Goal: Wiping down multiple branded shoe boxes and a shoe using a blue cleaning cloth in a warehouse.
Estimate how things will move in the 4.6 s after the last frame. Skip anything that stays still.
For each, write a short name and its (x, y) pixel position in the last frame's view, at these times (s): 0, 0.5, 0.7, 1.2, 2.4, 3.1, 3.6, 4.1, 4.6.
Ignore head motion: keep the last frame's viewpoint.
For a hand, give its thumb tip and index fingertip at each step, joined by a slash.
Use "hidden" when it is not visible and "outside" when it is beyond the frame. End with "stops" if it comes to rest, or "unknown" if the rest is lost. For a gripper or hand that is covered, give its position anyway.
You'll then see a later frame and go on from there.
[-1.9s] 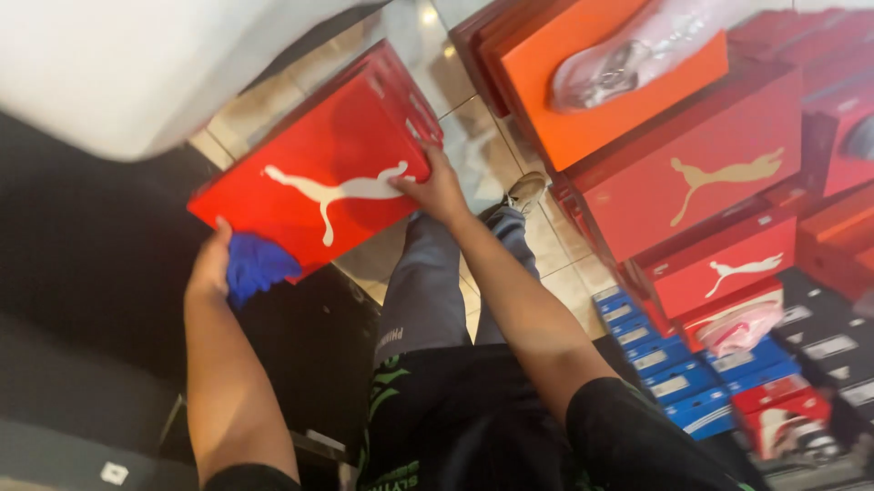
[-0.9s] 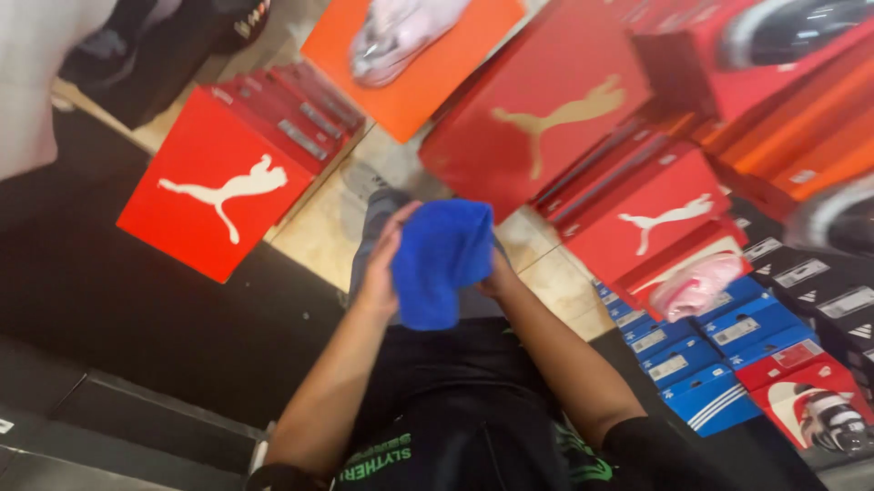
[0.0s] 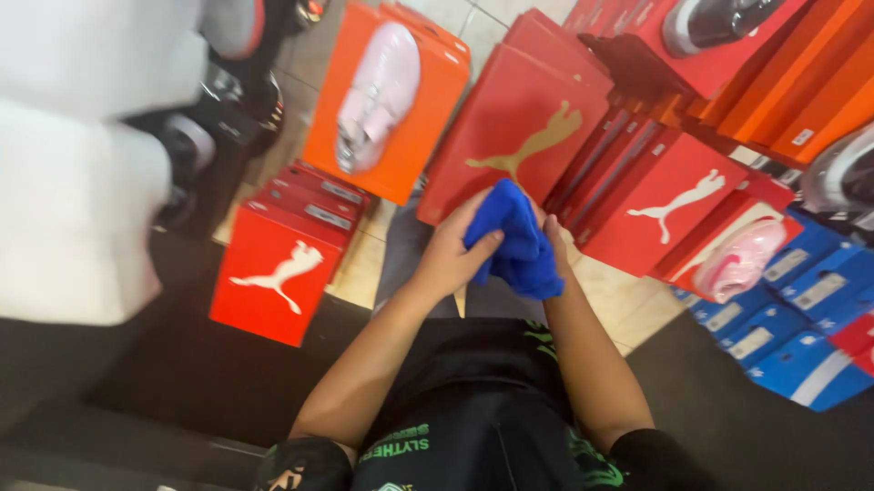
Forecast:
blue cleaning cloth: (516, 241) (500, 234) (519, 257) (647, 327) outside outside outside outside outside
plastic-wrapped pale pink Nike sneaker: (376, 95) (387, 75) (391, 109) (679, 320) outside outside outside outside outside
left hand: (502, 236)/(494, 191) (391, 127)/(350, 79) (403, 137)/(364, 96) (654, 380)/(676, 285) outside outside outside outside outside
right hand: (558, 219)/(522, 185) (529, 243)/(521, 206) (577, 307)/(579, 263) (619, 365)/(645, 330) outside outside outside outside outside

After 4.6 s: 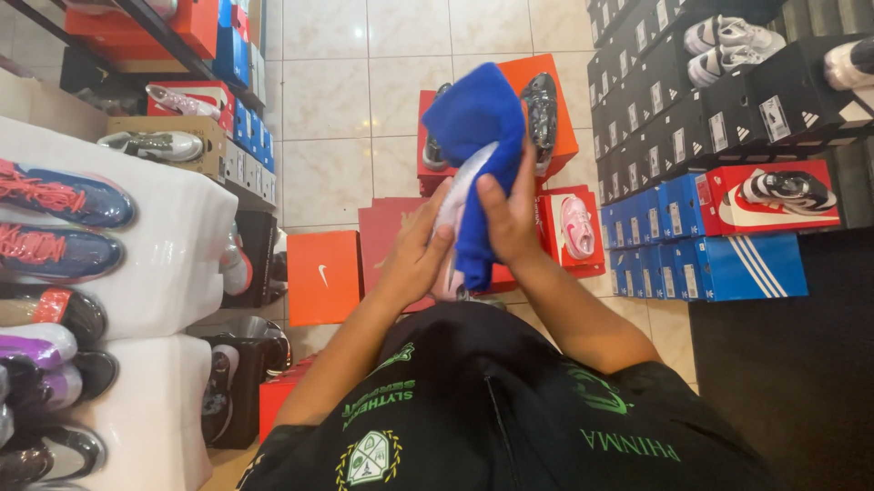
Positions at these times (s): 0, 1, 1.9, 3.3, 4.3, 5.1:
blue cleaning cloth: (482, 153) (477, 192) (486, 191) (420, 171) (468, 228) (447, 241)
plastic-wrapped pale pink Nike sneaker: (455, 218) (440, 220) (457, 185) (385, 121) (383, 161) (375, 194)
left hand: (448, 229)/(448, 182) (432, 231)/(436, 188) (441, 224)/(441, 177) (390, 204)/(344, 144) (365, 232)/(324, 150) (350, 221)/(366, 182)
right hand: (478, 182)/(512, 129) (443, 245)/(483, 172) (451, 235)/(494, 165) (417, 269)/(398, 216) (501, 218)/(463, 183) (456, 249)/(444, 201)

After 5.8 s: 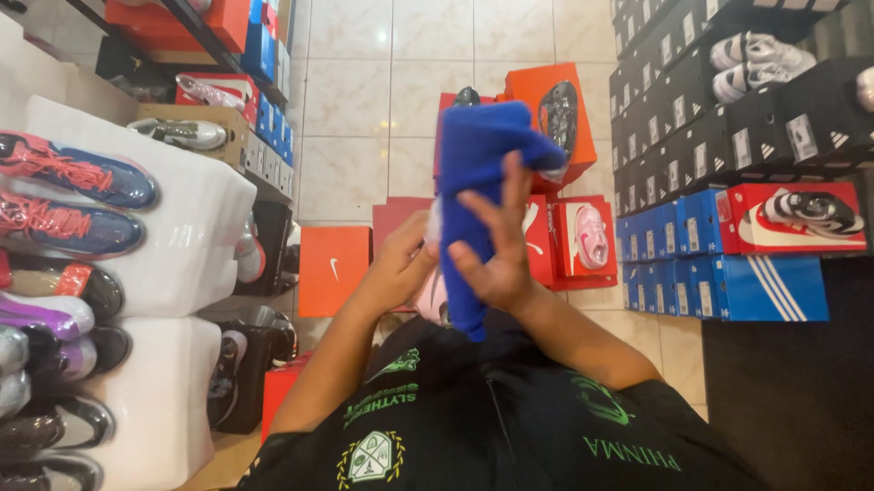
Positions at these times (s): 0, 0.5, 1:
blue cleaning cloth: (478, 191) (550, 276) (567, 289)
plastic-wrapped pale pink Nike sneaker: (433, 266) (525, 189) (544, 247)
left hand: (440, 246)/(455, 222) (494, 192)/(500, 173) (552, 244)/(528, 236)
right hand: (459, 246)/(469, 194) (556, 215)/(546, 201) (569, 264)/(569, 254)

